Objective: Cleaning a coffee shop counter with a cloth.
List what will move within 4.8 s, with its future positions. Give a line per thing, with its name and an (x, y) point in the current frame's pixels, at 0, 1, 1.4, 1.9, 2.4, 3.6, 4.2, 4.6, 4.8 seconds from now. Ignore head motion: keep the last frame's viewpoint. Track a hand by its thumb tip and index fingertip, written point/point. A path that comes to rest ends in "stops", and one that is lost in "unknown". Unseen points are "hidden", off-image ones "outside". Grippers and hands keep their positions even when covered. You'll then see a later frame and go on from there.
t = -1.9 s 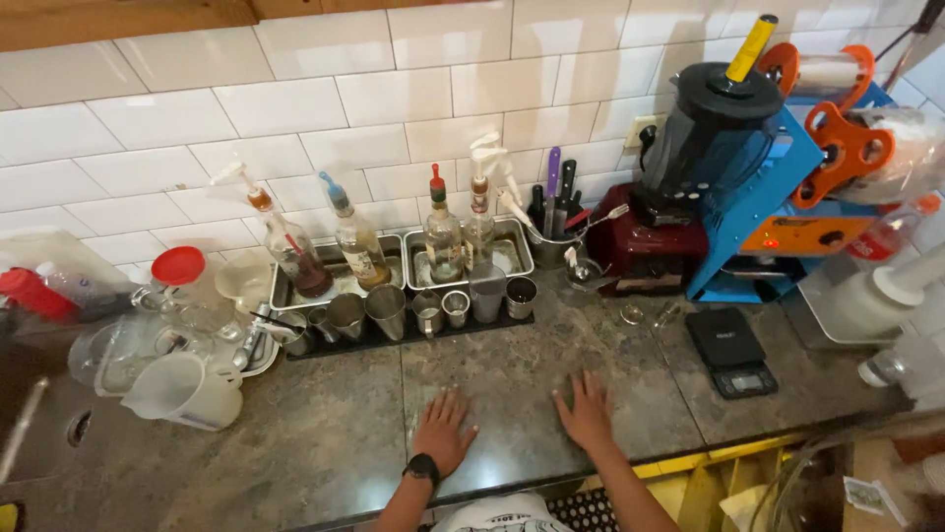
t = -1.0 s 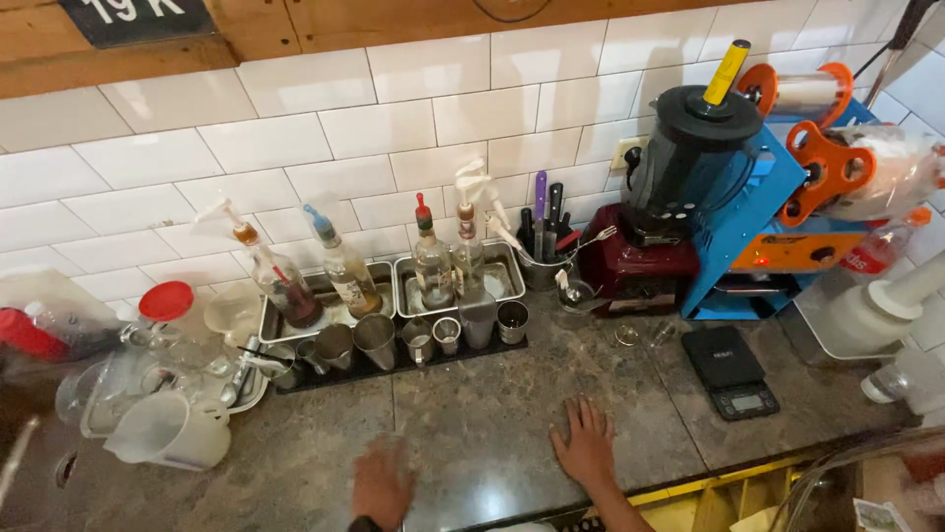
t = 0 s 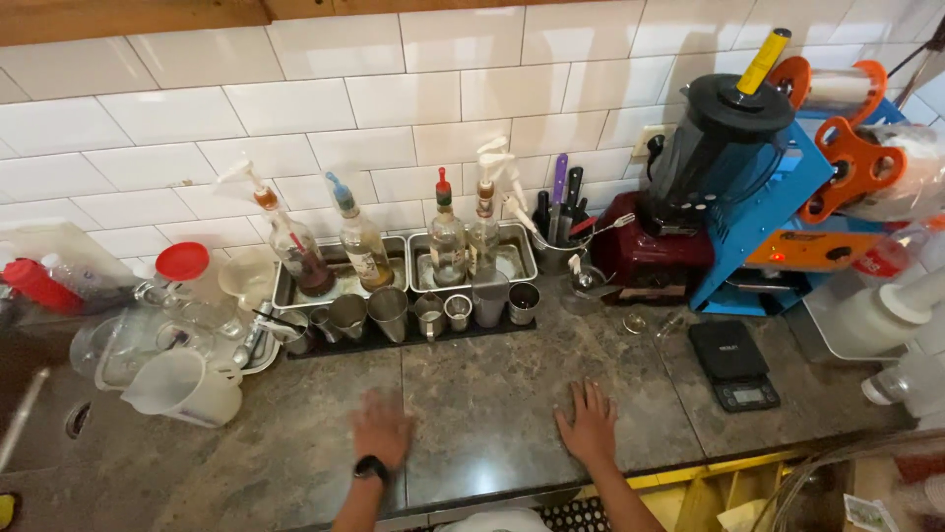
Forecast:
small grey-green folded cloth: (378, 412) (359, 425) (376, 422) (338, 423) (477, 419) (641, 397) (587, 387) (527, 424) (574, 392)
left hand: (412, 419)/(393, 388) (387, 439)/(378, 411) (409, 452)/(397, 410) (366, 423)/(352, 397) (462, 411)/(462, 389) (409, 418)/(388, 390) stops
right hand: (556, 410)/(575, 382) (543, 409)/(564, 381) (546, 407)/(565, 382) (543, 409)/(564, 382) (458, 465)/(471, 420) (620, 406)/(644, 383) (567, 400)/(593, 374) (513, 444)/(515, 427) (560, 404)/(575, 382)

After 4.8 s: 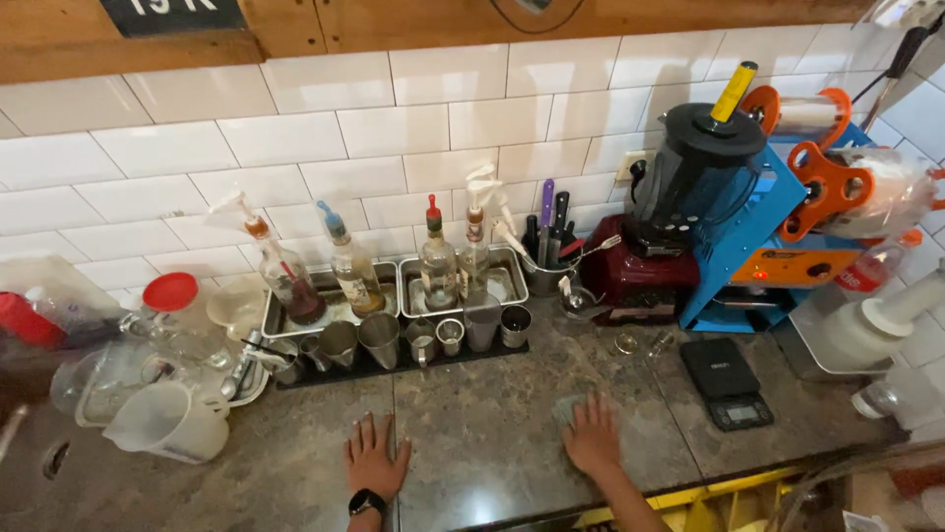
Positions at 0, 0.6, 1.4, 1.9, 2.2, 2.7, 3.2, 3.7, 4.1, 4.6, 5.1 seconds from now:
small grey-green folded cloth: (580, 414) (576, 412) (557, 436) (545, 422) (589, 400) (606, 436) (549, 468) (469, 446) (571, 431) (524, 472) (492, 430)
right hand: (566, 427)/(580, 404) (566, 437)/(565, 400) (533, 471)/(532, 436) (527, 449)/(527, 411) (564, 410)/(578, 383) (581, 453)/(592, 420) (530, 497)/(534, 462) (445, 479)/(449, 445) (549, 441)/(566, 410) (499, 510)/(499, 466) (470, 459)/(474, 423)

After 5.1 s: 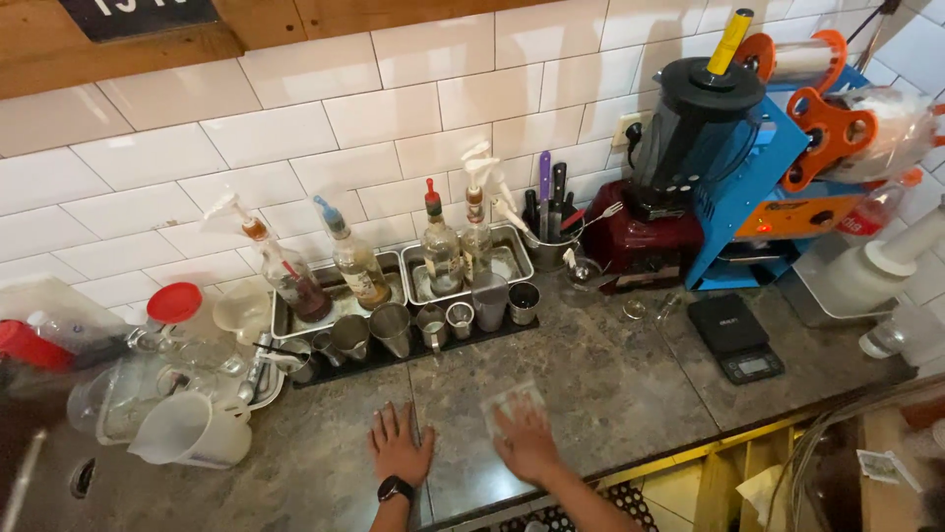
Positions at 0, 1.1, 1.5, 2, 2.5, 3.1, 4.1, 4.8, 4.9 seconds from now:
small grey-green folded cloth: (512, 409) (516, 421) (560, 400) (558, 433) (549, 405) (583, 393) (594, 409) (589, 395) (577, 385)
right hand: (494, 439)/(494, 404) (503, 452)/(498, 419) (547, 429)/(542, 393) (551, 475)/(537, 438) (542, 437)/(529, 400) (569, 421)/(564, 391) (581, 440)/(574, 406) (567, 416)/(573, 382) (550, 400)/(563, 368)

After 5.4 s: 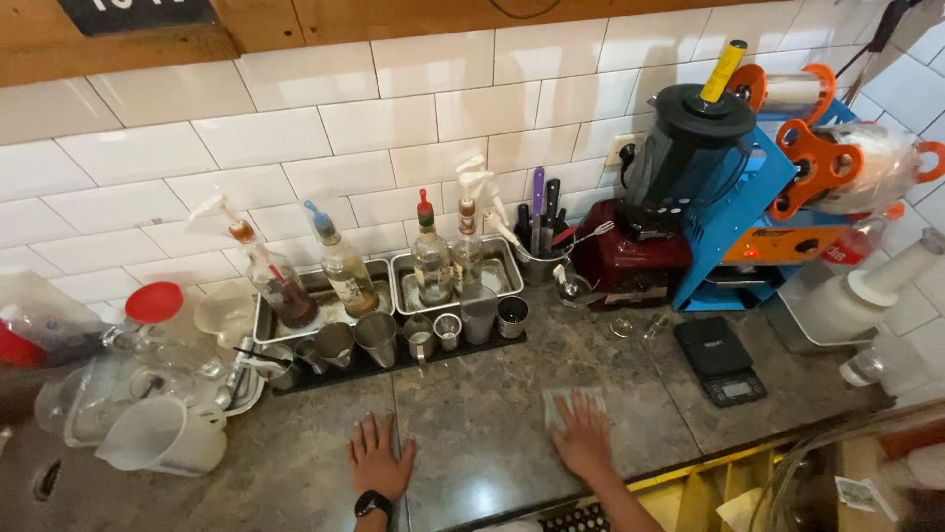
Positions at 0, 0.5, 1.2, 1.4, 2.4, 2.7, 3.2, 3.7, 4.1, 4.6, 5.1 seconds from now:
small grey-green folded cloth: (574, 408) (534, 437) (562, 400) (521, 397) (550, 375) (439, 475) (543, 402) (535, 432) (507, 419) (516, 399) (389, 447)
left hand: (414, 442)/(387, 413) (413, 443)/(387, 413) (403, 449)/(379, 421) (406, 443)/(381, 415) (404, 443)/(383, 419) (402, 443)/(386, 420) (409, 443)/(385, 419) (407, 441)/(390, 418) (404, 445)/(394, 421) (481, 448)/(472, 416) (427, 438)/(405, 426)
right hand: (550, 429)/(559, 394) (519, 469)/(518, 428) (541, 415)/(553, 386) (499, 422)/(502, 389) (528, 388)/(537, 363) (432, 526)/(415, 493) (517, 416)/(527, 408) (514, 452)/(517, 418) (483, 434)/(490, 415) (500, 413)/(504, 388) (551, 395)/(558, 373)

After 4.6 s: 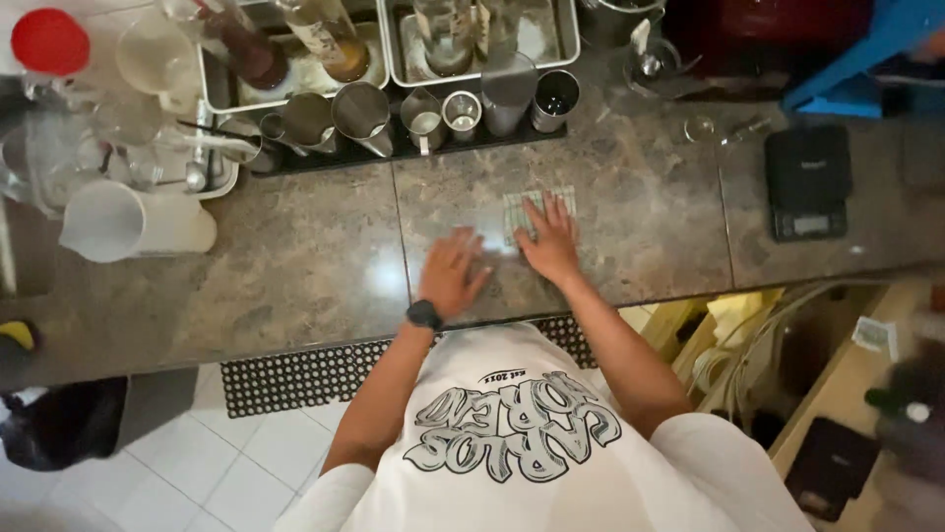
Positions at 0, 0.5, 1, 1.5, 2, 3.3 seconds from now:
small grey-green folded cloth: (537, 214) (387, 255) (484, 224) (377, 237) (548, 269) (550, 227)
left hand: (491, 268)/(483, 234) (430, 248)/(405, 232) (517, 239)/(499, 218) (413, 238)/(390, 211) (549, 276)/(549, 238) (419, 271)/(392, 243)
right hand: (516, 230)/(525, 200) (581, 215)/(596, 188) (585, 227)/(596, 196) (590, 226)/(601, 196) (582, 229)/(590, 200) (539, 249)/(541, 219)

